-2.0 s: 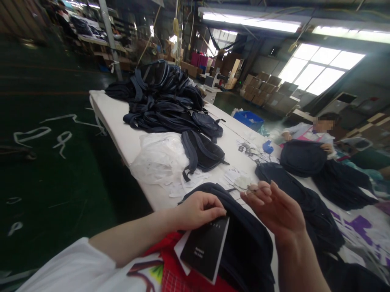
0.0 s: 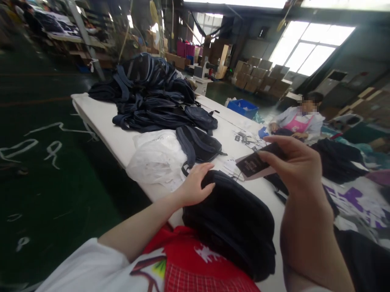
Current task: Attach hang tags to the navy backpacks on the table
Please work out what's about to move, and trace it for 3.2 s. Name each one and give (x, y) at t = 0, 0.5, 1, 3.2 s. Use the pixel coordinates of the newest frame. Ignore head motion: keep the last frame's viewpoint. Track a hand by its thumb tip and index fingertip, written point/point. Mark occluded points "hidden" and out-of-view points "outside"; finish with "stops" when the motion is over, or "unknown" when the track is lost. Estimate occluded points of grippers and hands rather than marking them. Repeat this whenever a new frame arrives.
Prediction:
navy backpack with front zip pocket: (230, 221) (230, 218) (245, 210) (258, 222)
black and white hang tag set: (259, 162) (234, 163) stops
navy backpack with padded straps: (199, 144) (199, 144) (199, 144) (206, 139)
left hand: (213, 185)/(215, 167) (206, 179)/(205, 174) (223, 164)/(223, 163) (202, 153)/(199, 153)
right hand: (259, 153)/(264, 140) (280, 268)/(258, 224) unknown

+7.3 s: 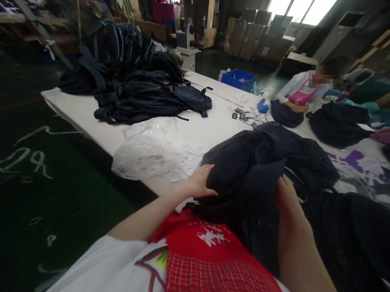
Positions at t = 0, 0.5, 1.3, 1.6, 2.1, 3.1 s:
navy backpack with padded straps: (241, 170) (246, 178) (235, 181) (242, 179) (255, 185) (230, 198)
left hand: (218, 197)/(216, 167) (225, 193)/(226, 189) (237, 183)/(236, 183) (238, 174)/(236, 175) (251, 171)/(246, 173) (208, 176)/(207, 179)
right hand: (271, 172)/(266, 171) (290, 188)/(284, 184) (234, 205)/(230, 199) (227, 201)/(228, 195) (249, 197)/(246, 194) (250, 226)/(249, 223)

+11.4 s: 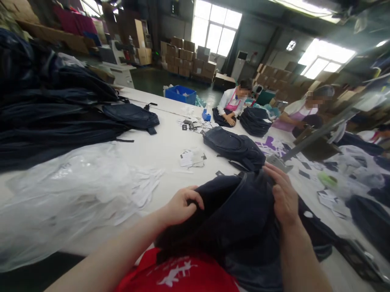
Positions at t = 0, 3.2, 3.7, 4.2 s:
navy backpack with padded straps: (225, 215) hidden (178, 188) (175, 194)
right hand: (280, 188)/(264, 172) (292, 212)/(282, 207) (254, 202)/(251, 201) (225, 211)/(224, 211)

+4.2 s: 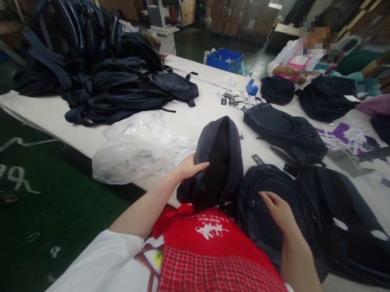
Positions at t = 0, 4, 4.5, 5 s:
navy backpack with padded straps: (213, 165) hidden hidden (289, 118)
navy backpack with black mesh back: (119, 108) (130, 99) (161, 118) (164, 125)
slim navy backpack: (175, 85) (175, 85) (175, 85) (185, 85)
left hand: (208, 163)/(202, 156) (164, 99)/(161, 98) (159, 121)/(164, 121) (188, 97)/(187, 90)

